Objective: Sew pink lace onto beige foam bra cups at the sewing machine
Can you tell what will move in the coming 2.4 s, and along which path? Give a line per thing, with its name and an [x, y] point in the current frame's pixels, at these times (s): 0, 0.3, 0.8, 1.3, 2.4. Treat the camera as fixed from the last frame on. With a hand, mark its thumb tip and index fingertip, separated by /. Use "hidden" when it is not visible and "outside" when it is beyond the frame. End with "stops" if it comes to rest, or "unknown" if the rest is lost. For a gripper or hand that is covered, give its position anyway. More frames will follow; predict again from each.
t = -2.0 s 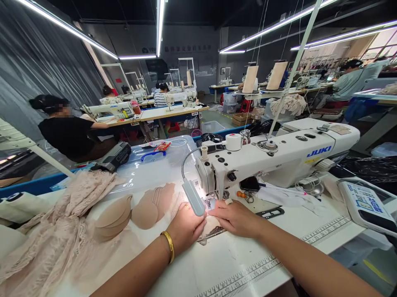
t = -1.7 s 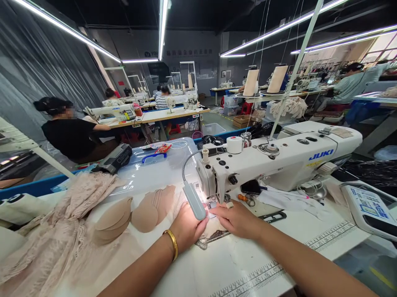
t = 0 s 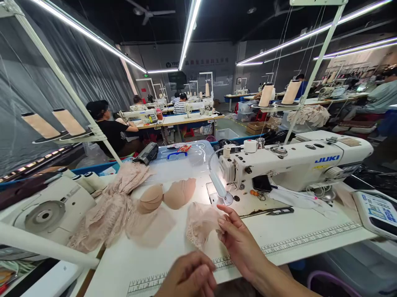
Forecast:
beige bra cup with pink lace: [202, 224] [208, 234] [220, 239] [224, 236] [216, 214]
left hand: [208, 264]/[214, 270] [205, 230]/[203, 218] [204, 224]/[209, 219] [210, 220]/[215, 217] [209, 200]/[213, 198]
right hand: [221, 218]/[219, 206] [229, 250]/[226, 227] [239, 228]/[232, 215] [233, 232]/[233, 214] [229, 237]/[228, 205]

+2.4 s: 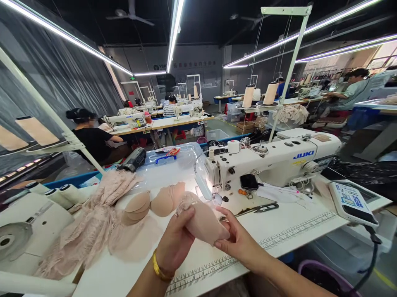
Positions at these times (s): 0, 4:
beige bra cup with pink lace: [202, 220] [221, 219]
right hand: [216, 243]/[215, 209] [220, 206]/[228, 208]

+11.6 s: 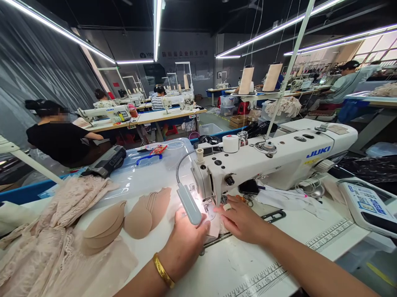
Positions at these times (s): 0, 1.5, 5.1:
beige bra cup with pink lace: [212, 224] [202, 226] hidden
right hand: [225, 216]/[222, 221] [216, 220]/[211, 216] unknown

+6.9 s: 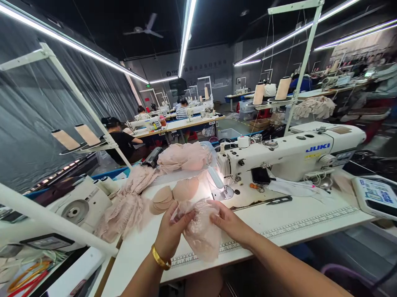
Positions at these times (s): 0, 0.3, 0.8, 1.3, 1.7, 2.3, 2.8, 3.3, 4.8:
sheer pink lace piece: [202, 230] [206, 230] [206, 222] [212, 222] [215, 234] [239, 250] [200, 199] [200, 204] [198, 202]
beige foam bra cup: [183, 191] [183, 191] [185, 191] [189, 202] [205, 217] [216, 243] [209, 206] [213, 208] [227, 200]
left hand: [194, 210]/[190, 207] [202, 218]/[197, 212] [186, 200]/[185, 190] [184, 195]/[180, 192] [200, 211]/[194, 210] [217, 237]/[210, 232] [200, 216]/[201, 211] [194, 188]/[196, 185] [223, 200]/[224, 205]
right hand: [210, 215]/[205, 206] [215, 215]/[218, 222] [217, 205]/[221, 214] [221, 200]/[221, 209] [216, 214]/[219, 213] [226, 217]/[226, 220] [222, 208]/[223, 217] [228, 205]/[228, 216] [236, 200]/[231, 202]

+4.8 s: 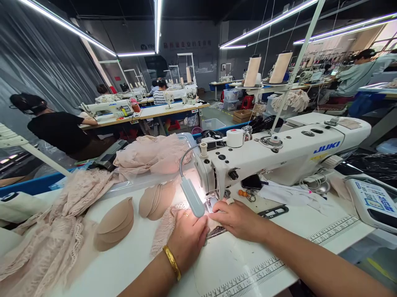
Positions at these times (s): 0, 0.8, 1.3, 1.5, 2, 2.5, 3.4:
sheer pink lace piece: [169, 229] [172, 207] [166, 210] [167, 205] [166, 215] [168, 214] [165, 209]
left hand: [204, 224]/[206, 229] [204, 216]/[209, 212] [202, 233]/[203, 241] [198, 230]/[209, 230] [206, 201]/[200, 205] [201, 218]/[202, 224] [198, 206]/[201, 210]

